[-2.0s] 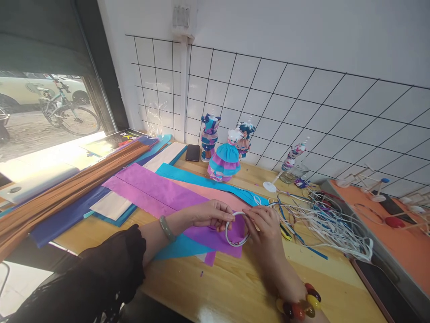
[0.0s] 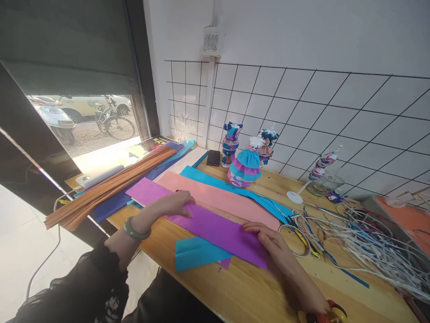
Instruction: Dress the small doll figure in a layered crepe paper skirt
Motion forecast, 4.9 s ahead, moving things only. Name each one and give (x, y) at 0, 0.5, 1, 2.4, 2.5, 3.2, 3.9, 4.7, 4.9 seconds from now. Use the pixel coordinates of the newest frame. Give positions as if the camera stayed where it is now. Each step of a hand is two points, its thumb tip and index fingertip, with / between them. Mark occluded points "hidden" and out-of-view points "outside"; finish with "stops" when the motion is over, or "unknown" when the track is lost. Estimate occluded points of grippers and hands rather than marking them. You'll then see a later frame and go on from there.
large purple crepe paper sheet: (198, 220) (197, 217) hidden hidden (159, 168) stops
right hand: (253, 235)/(243, 233) (248, 232)/(246, 224) (250, 229)/(249, 218) (252, 229)/(248, 219) (251, 229)/(248, 221) (268, 218)/(266, 212) (280, 213)/(275, 210) (280, 216)/(276, 216) (282, 216)/(283, 224)

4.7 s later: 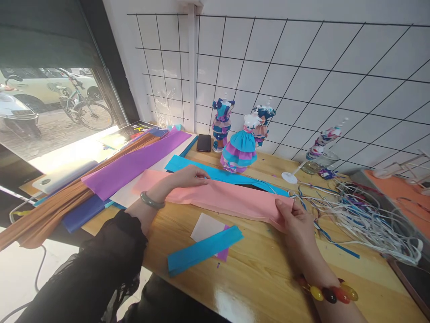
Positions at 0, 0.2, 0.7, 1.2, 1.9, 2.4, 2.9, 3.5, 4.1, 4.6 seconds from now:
left hand: (208, 182)/(210, 182) (220, 197)/(224, 187) (227, 210)/(226, 205) (228, 205)/(223, 204) (215, 197)/(213, 201) (221, 200)/(207, 200) (213, 196)/(211, 200) (195, 186)/(194, 187) (199, 190)/(195, 190) (206, 192)/(201, 191)
right hand: (278, 202)/(273, 201) (280, 201)/(280, 208) (260, 214)/(256, 203) (258, 214)/(251, 208) (262, 216)/(258, 210) (269, 211)/(265, 215) (268, 212)/(265, 216) (275, 206)/(274, 211) (277, 206)/(278, 203) (232, 236)/(225, 229)

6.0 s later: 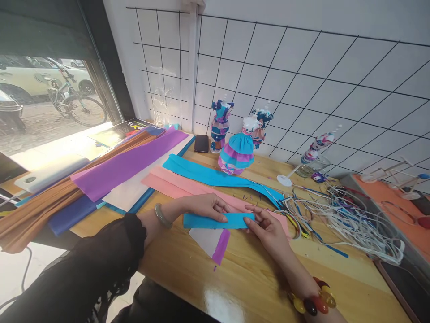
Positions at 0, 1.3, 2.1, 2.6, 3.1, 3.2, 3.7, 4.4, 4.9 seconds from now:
short blue crepe paper strip: (219, 221) (220, 220) (218, 224) (217, 223) (214, 225) (214, 225) (217, 227) (225, 223) (232, 219)
left hand: (228, 223)/(236, 218) (227, 227)/(232, 222) (228, 225)/(225, 227) (227, 224)/(224, 225) (228, 226)/(220, 225) (228, 225)/(220, 224) (228, 227)/(222, 228) (226, 224)/(221, 228) (224, 212)/(221, 225)
right hand: (246, 219)/(244, 209) (247, 221)/(242, 216) (245, 225)/(241, 224) (250, 222)/(242, 223) (241, 222)/(236, 217) (242, 221)/(237, 217) (239, 224)/(235, 226) (243, 221)/(242, 225) (250, 216)/(249, 222)

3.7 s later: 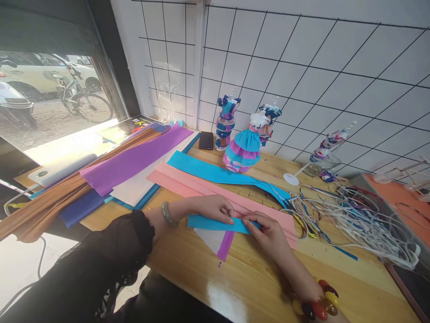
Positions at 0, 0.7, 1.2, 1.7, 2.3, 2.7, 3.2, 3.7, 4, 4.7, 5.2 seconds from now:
short blue crepe paper strip: (222, 224) (230, 221) (238, 217) (243, 212) (242, 211) (241, 226) (247, 237) (247, 232) (248, 227) (245, 227) (241, 225)
left hand: (234, 224)/(227, 225) (231, 222)/(226, 225) (230, 210)/(226, 222) (232, 195)/(228, 208) (231, 195)/(224, 204) (232, 203)/(224, 218) (237, 213)/(232, 226) (238, 209)/(232, 212) (239, 197)/(237, 204) (242, 204)/(234, 211) (239, 199)/(237, 203)
right hand: (244, 222)/(240, 224) (249, 219)/(247, 223) (256, 215)/(254, 220) (259, 212)/(258, 218) (259, 213)/(258, 219) (254, 218)/(245, 217) (242, 227)/(241, 236) (242, 225)/(245, 234) (245, 220)/(248, 230) (241, 222)/(244, 233) (240, 222)/(243, 233)

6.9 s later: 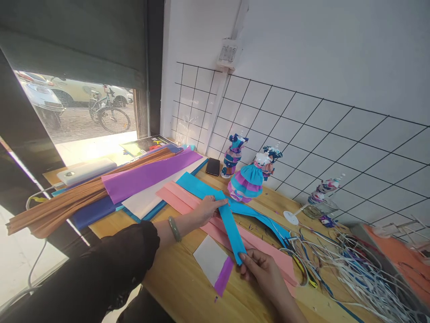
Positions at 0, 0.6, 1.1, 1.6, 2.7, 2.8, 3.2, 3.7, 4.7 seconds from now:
short blue crepe paper strip: (231, 227) (230, 223) (226, 225) (214, 202) (225, 193) (227, 189) (243, 177) (249, 170) (247, 169)
doll in wide blue and purple layered skirt: (247, 180) (247, 180) (247, 180) (239, 182) (237, 190) stops
left hand: (231, 200)/(228, 207) (228, 196)/(226, 203) (229, 201)/(223, 209) (211, 182)/(208, 189) (229, 167)/(222, 175) (231, 164)/(226, 173) (248, 151)/(246, 159) (256, 148)/(253, 154) (260, 156)/(253, 157)
right hand: (240, 254)/(242, 270) (242, 255)/(245, 271) (267, 152)/(267, 156) (256, 149)/(257, 158) (263, 157)/(269, 150) (271, 162)/(277, 157) (244, 186)/(241, 192) (252, 179)/(247, 183) (250, 178)/(247, 180)

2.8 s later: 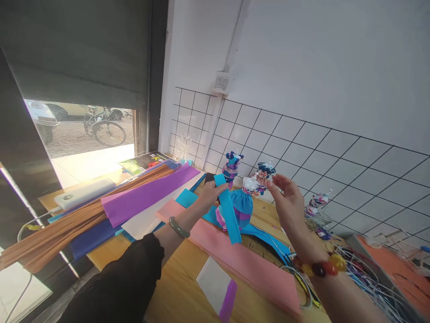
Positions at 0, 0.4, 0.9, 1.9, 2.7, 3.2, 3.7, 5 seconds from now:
short blue crepe paper strip: (228, 208) (242, 196) (247, 188) stops
left hand: (230, 184)/(226, 192) (246, 171)/(244, 178) (252, 167)/(250, 172) (256, 174)/(250, 175) (255, 178)/(250, 178) unknown
right hand: (267, 182)/(272, 176) (244, 206)/(241, 211) (251, 198)/(247, 201) (249, 196)/(246, 198) (249, 197)/(248, 200) (248, 197)/(250, 200) (248, 197)/(250, 191) (248, 198)/(247, 199)

